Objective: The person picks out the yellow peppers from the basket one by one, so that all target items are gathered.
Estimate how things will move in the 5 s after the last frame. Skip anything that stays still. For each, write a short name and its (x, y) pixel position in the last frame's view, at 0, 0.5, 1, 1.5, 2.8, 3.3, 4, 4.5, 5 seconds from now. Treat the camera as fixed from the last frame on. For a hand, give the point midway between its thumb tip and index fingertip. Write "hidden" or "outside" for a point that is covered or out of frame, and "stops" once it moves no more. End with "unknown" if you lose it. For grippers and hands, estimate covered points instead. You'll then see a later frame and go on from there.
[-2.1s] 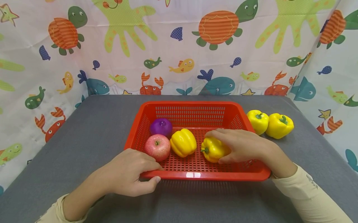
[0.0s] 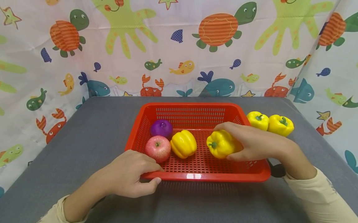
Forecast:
yellow bell pepper: (222, 144) (224, 142) (227, 140) (229, 140) (236, 138) (239, 137) (245, 134) (251, 132) (258, 130)
right hand: (222, 146) (224, 143) (224, 140) (227, 140) (236, 139) (239, 136) (246, 136) (252, 134) (258, 132)

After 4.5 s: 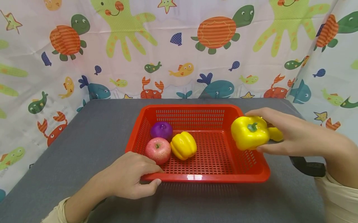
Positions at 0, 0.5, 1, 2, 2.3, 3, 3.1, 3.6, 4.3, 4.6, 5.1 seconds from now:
yellow bell pepper: (249, 133) (256, 131) (262, 129) (274, 128) (273, 134) (268, 138) (267, 138) (266, 139) (264, 139) stops
right hand: (251, 135) (257, 133) (263, 130) (272, 130) (270, 133) (266, 137) (265, 137) (263, 139) (259, 140) (256, 141) (253, 141)

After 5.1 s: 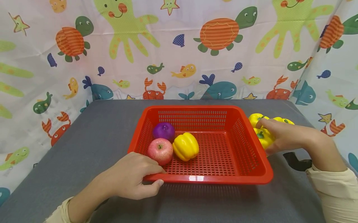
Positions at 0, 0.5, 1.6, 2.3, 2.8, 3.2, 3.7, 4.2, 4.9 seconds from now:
right hand: (256, 143) (255, 144) (259, 142) (239, 132) (209, 150) (205, 157) (225, 155) (212, 147) (178, 145)

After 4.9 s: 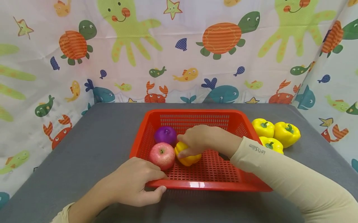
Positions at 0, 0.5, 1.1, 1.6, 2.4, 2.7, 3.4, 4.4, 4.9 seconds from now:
yellow bell pepper: (189, 152) (193, 158) (199, 160) (204, 157) (218, 158) (227, 158) (242, 156) (287, 143) (298, 145)
right hand: (181, 149) (190, 160) (197, 166) (202, 161) (217, 165) (230, 166) (249, 165) (292, 155) (303, 155)

